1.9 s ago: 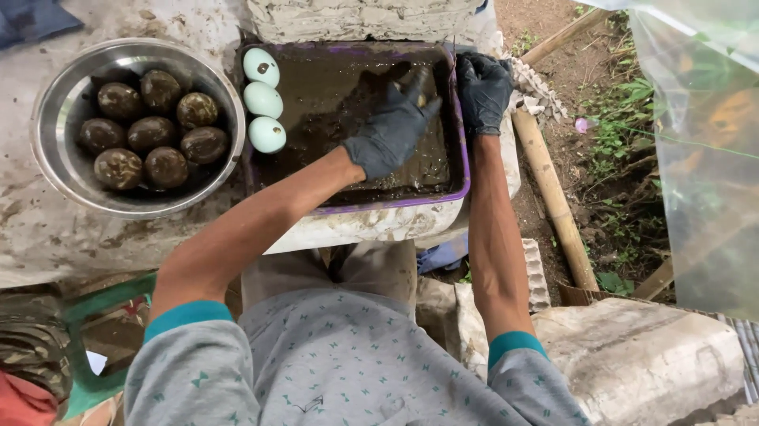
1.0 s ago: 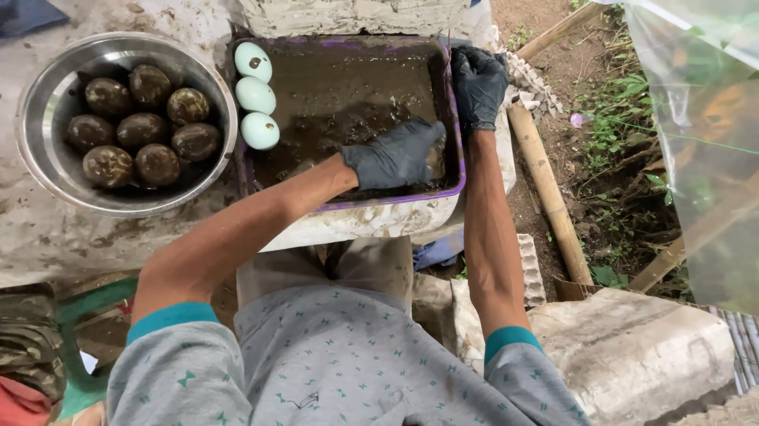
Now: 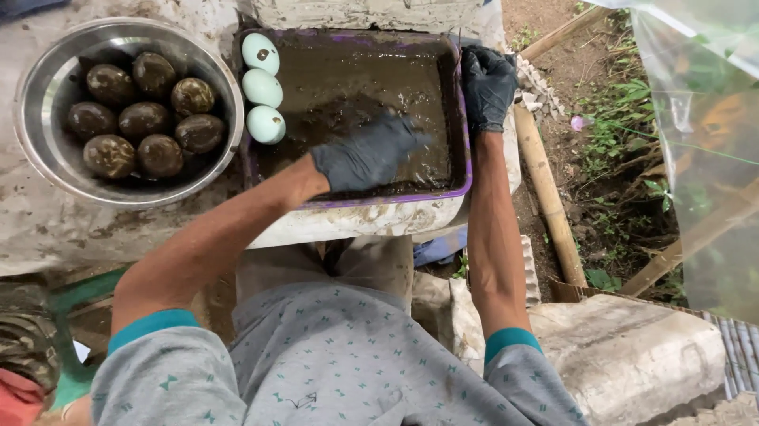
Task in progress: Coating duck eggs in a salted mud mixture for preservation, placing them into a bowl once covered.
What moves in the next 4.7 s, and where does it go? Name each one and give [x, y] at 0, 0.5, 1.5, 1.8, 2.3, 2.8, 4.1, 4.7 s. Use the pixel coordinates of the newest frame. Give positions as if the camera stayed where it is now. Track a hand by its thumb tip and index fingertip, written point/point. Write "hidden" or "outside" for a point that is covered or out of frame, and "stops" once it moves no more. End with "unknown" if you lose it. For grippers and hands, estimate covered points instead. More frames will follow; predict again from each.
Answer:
mud-coated duck egg: [429, 147] [424, 140] [428, 72] hidden hidden hidden [141, 180] [133, 176]
left hand: [394, 150]/[439, 142] [430, 149]/[433, 163] [407, 84]/[433, 84] [428, 74]/[437, 60] [408, 73]/[408, 92] [406, 109]/[389, 108] [150, 184]/[146, 158] [242, 134]/[267, 130]

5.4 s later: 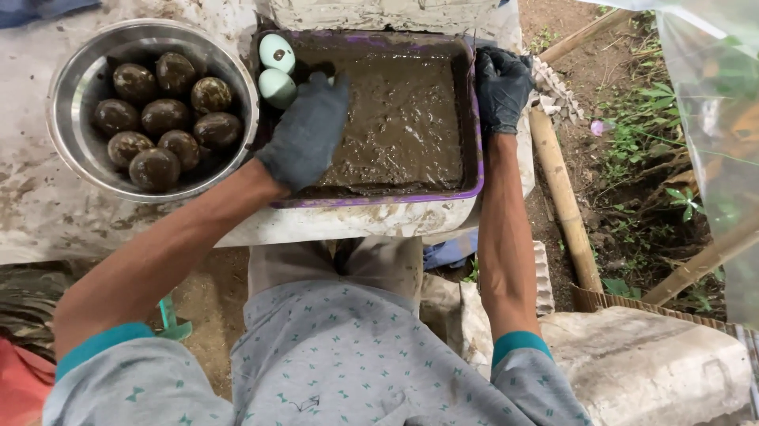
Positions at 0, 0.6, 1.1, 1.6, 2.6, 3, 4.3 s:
duck egg: [368, 88] [430, 61] [457, 128] [454, 130] [447, 134] [438, 156] [347, 105]
left hand: [316, 110]/[333, 76] [409, 67]/[440, 40] [452, 155]/[484, 148] [437, 146]/[462, 143] [448, 149]/[467, 121] [424, 160]/[460, 150] [332, 113]/[339, 103]

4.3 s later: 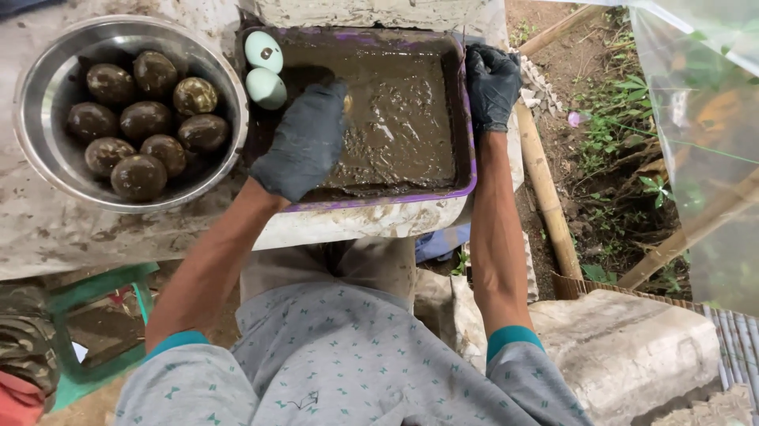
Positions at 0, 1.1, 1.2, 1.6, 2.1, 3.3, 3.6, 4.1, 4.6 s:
duck egg: [338, 103] [448, 79] [448, 81] [454, 167] hidden [371, 71] [417, 55] [451, 136] [448, 177]
left hand: [324, 112]/[331, 102] [462, 72]/[452, 83] [467, 76]/[450, 88] [458, 171]/[472, 171] [408, 176]/[428, 162] [378, 63]/[385, 78] [423, 55]/[432, 57] [461, 140]/[466, 148] [459, 179]/[472, 170]

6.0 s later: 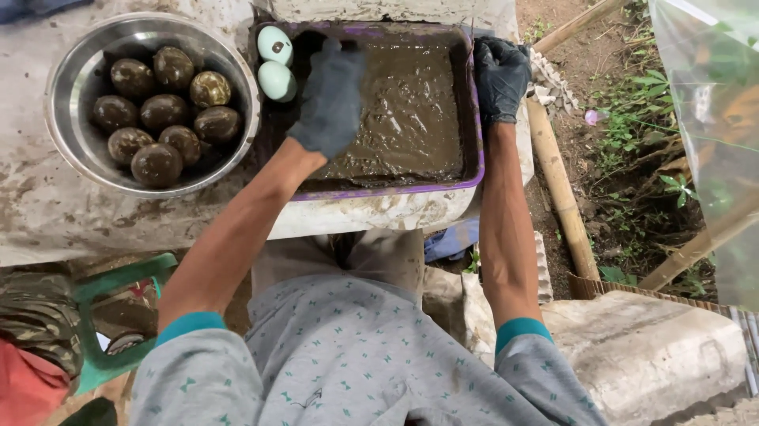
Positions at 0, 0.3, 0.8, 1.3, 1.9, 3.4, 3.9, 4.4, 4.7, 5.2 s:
duck egg: hidden [396, 51] [447, 59] [455, 139] [449, 158] [350, 109] [166, 70] [169, 77] stops
duck egg: [276, 82] [276, 82] [276, 82] [276, 82] [276, 82] [276, 82] [276, 82] [276, 82] [310, 74] [358, 63]
left hand: [338, 81]/[361, 61] [403, 44]/[410, 48] [452, 50]/[464, 34] [452, 116]/[472, 107] [457, 157]/[475, 156] [365, 135]/[365, 84] [206, 89]/[172, 71] [241, 72]/[238, 49] [286, 71]/[282, 63] [321, 74]/[324, 56]

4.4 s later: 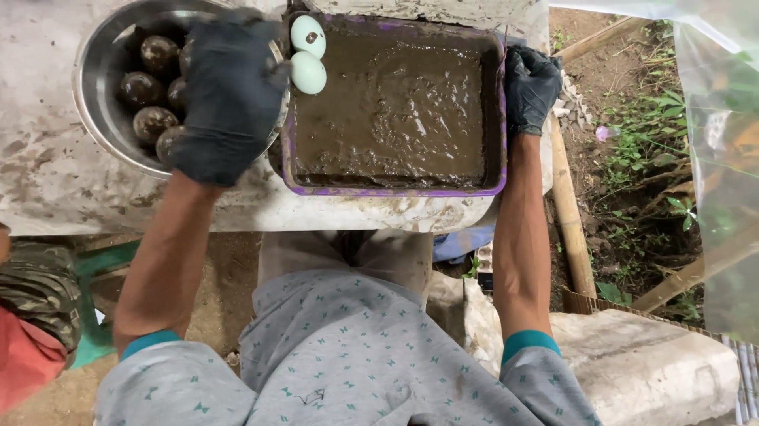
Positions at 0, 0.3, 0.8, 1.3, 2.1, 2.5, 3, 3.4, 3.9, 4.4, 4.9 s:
duck egg: [307, 72] [340, 67] [388, 60] [428, 54] [477, 154] [454, 176] [406, 154] [352, 92] [408, 52] [478, 68] [479, 147]
left hand: [277, 60]/[276, 37] [320, 63]/[317, 54] [354, 69]/[358, 50] [393, 54]/[428, 28] [487, 147]/[488, 148] [451, 178]/[479, 176] [414, 174]/[434, 154] [340, 93]/[346, 61] [419, 30]/[416, 56] [478, 64]/[488, 39] [484, 144]/[507, 126]

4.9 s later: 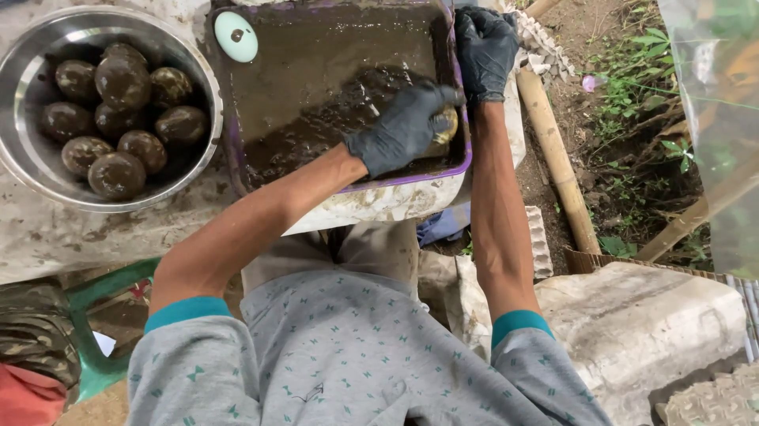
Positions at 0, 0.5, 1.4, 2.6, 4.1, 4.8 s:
duck egg: [442, 124] [416, 156] hidden [376, 144] [426, 24] hidden
left hand: [444, 121]/[465, 99] [414, 161]/[406, 153] [289, 127]/[305, 105] [387, 153]/[395, 139] [436, 7]/outside [357, 26]/[365, 14]

